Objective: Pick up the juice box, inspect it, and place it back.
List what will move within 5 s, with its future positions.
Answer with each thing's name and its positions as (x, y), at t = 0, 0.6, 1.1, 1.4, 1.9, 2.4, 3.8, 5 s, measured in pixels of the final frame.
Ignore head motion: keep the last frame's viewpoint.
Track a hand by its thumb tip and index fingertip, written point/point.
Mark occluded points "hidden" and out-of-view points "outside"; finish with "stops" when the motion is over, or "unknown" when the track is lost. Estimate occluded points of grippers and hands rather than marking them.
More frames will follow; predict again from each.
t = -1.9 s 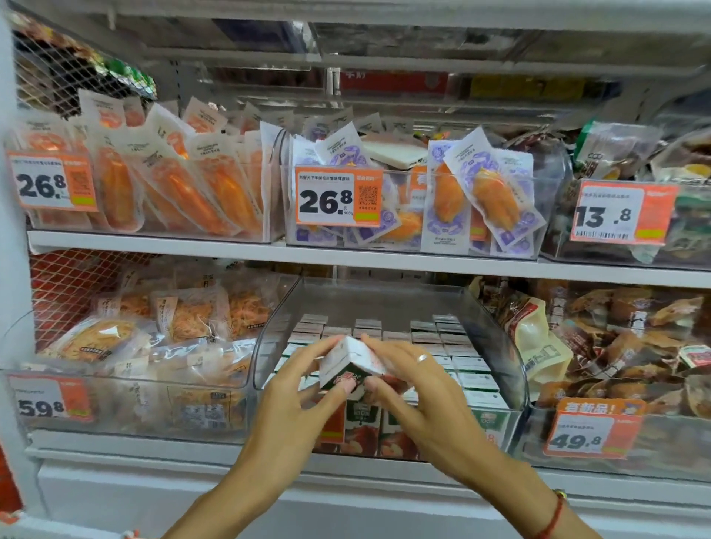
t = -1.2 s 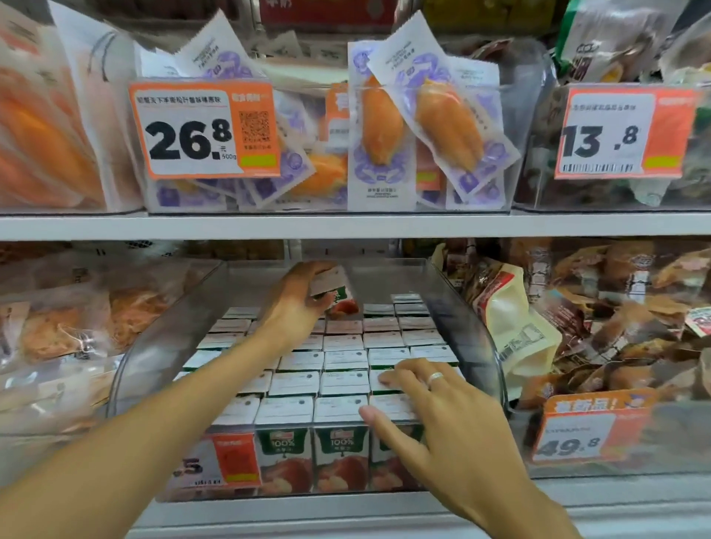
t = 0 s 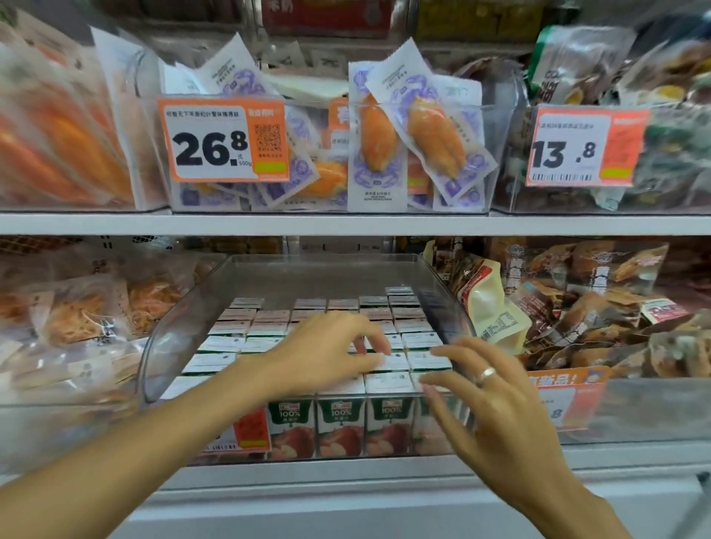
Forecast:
green and white apple juice box: (390, 417) (390, 417) (391, 419) (389, 400) (329, 325) (273, 423) (256, 414) (275, 423)
left hand: (388, 357)/(394, 352) (395, 389)/(392, 368) (398, 388)/(381, 372) (398, 374)/(382, 354) (294, 279)/(307, 276) (256, 388)/(264, 380) (247, 397)/(263, 383) (258, 405)/(260, 388)
right hand: (428, 386)/(427, 380) (482, 372)/(479, 337) (477, 376)/(478, 338) (477, 375)/(477, 339) (326, 348)/(329, 314) (277, 418)/(273, 416) (277, 417)/(273, 387) (295, 386)/(268, 416)

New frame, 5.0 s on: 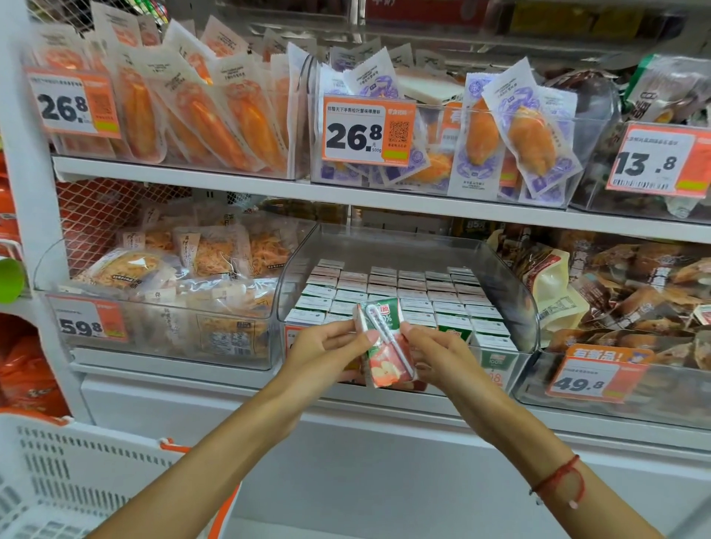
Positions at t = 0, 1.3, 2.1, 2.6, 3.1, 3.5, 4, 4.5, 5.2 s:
green and white apple juice box: (386, 343) (377, 331) (404, 313) (394, 324) (401, 329) (391, 346) (405, 305) (418, 333) (481, 315)
left hand: (375, 330)/(377, 318) (390, 369)/(375, 305) (396, 354)/(399, 283) (376, 324)/(366, 287) (375, 319)/(379, 335) (374, 329)/(381, 360) (392, 320)/(367, 265) (410, 351)/(415, 298) (468, 321)/(475, 278)
right hand: (399, 322)/(378, 339) (390, 347)/(391, 291) (421, 321)/(415, 296) (408, 338)/(402, 297) (428, 307)/(413, 306) (417, 317)/(407, 331) (409, 331)/(404, 302) (417, 346)/(424, 299) (525, 337)/(513, 313)

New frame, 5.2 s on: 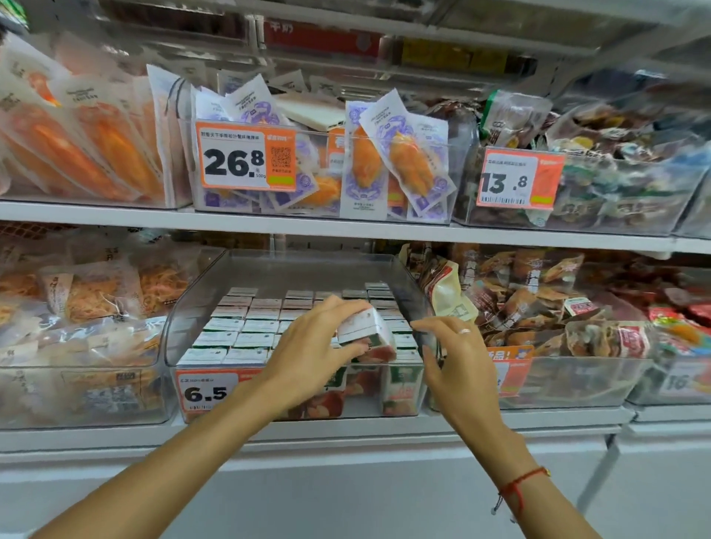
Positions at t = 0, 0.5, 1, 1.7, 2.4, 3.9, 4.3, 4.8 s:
green and white apple juice box: (368, 337) (373, 370) (362, 369) stops
green and white apple juice box: (368, 345) (368, 345) (368, 345) (365, 341) (338, 318) (271, 384) (270, 401) (259, 373)
left hand: (370, 340)/(374, 297) (374, 358)/(377, 339) (364, 348)/(376, 342) (366, 347)/(364, 331) (308, 286)/(319, 302) (254, 378)/(255, 362) (273, 389)/(273, 376) (252, 361)/(262, 349)
right hand: (427, 348)/(415, 326) (437, 345)/(431, 312) (438, 349)/(434, 308) (435, 348)/(438, 317) (434, 337)/(443, 307) (262, 418)/(278, 362) (286, 372)/(282, 390) (276, 401)/(263, 385)

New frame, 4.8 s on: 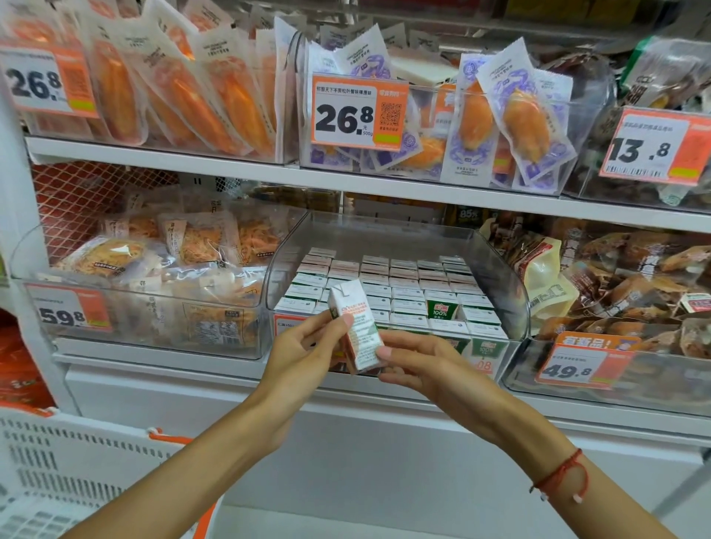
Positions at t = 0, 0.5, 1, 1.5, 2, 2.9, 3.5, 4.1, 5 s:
green and white apple juice box: (355, 326) (366, 331) (367, 331) (367, 333) (376, 328) (368, 333) (368, 330) (393, 337) (395, 317)
left hand: (349, 313)/(356, 304) (361, 327)/(357, 313) (357, 324)/(363, 310) (365, 326)/(372, 316) (387, 356)/(370, 294) (383, 343)/(352, 305) (356, 326)/(346, 295) (361, 321)/(366, 345) (375, 322)/(366, 288)
right hand: (375, 351)/(358, 337) (356, 370)/(377, 322) (382, 339)/(362, 332) (356, 364)/(378, 330) (403, 324)/(391, 301) (368, 349)/(376, 300) (386, 366)/(375, 320) (406, 321)/(392, 331) (394, 337)/(404, 300)

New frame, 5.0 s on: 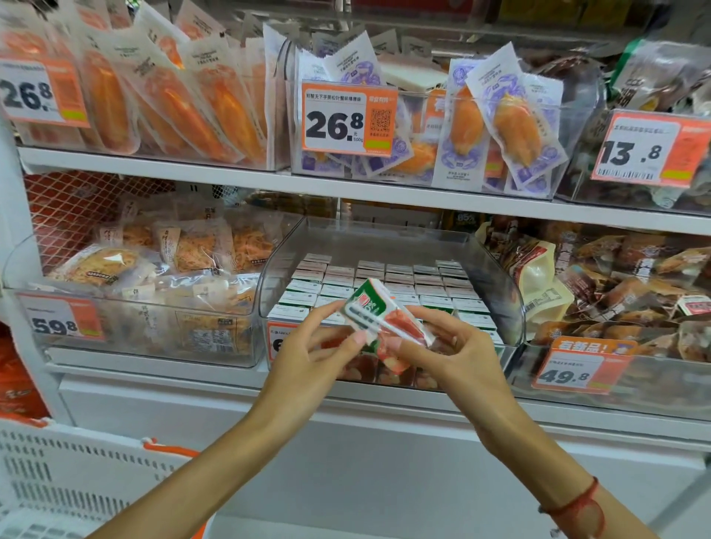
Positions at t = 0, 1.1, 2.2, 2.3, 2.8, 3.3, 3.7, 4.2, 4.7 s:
green and white apple juice box: (388, 323) (387, 339) (446, 295) (449, 301) (443, 318) stops
green and white apple juice box: (435, 302) (435, 302) (435, 302) (435, 302) (435, 302) (435, 302) (435, 305) (436, 293) (411, 256)
left hand: (366, 329)/(357, 295) (383, 367)/(377, 324) (443, 294)/(446, 265) (447, 302)/(451, 276) (436, 315)/(442, 310) (435, 305)/(436, 297) (437, 310)/(436, 297) (445, 290)/(440, 277) (393, 235)/(388, 230)
right hand: (385, 344)/(396, 306) (392, 356)/(382, 308) (514, 331)/(513, 299) (514, 329)/(513, 299) (514, 327)/(510, 302) (515, 330)/(510, 301) (515, 330)/(509, 301) (512, 328)/(509, 298) (443, 323)/(432, 313)

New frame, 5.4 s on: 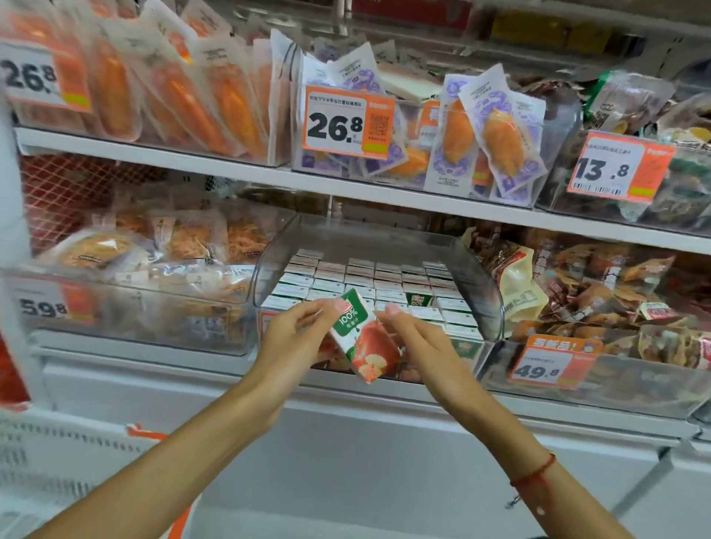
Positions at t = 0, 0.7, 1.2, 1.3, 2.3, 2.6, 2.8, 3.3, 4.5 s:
green and white apple juice box: (363, 336) (354, 343) (342, 324) (346, 327) (356, 327) (359, 326) (351, 323) (353, 328) (378, 325)
left hand: (339, 300)/(345, 302) (344, 322)/(350, 313) (328, 313)/(345, 312) (331, 311)/(342, 306) (351, 309)/(357, 303) (354, 322)/(349, 311) (341, 310)/(349, 308) (361, 316)/(349, 316) (377, 346)/(378, 281)
right hand: (385, 310)/(363, 330) (377, 307)/(361, 350) (343, 357)/(355, 319) (341, 361)/(360, 314) (354, 350)/(356, 327) (343, 358)/(373, 318) (367, 326)/(356, 332) (342, 354)/(365, 333) (377, 355)/(388, 296)

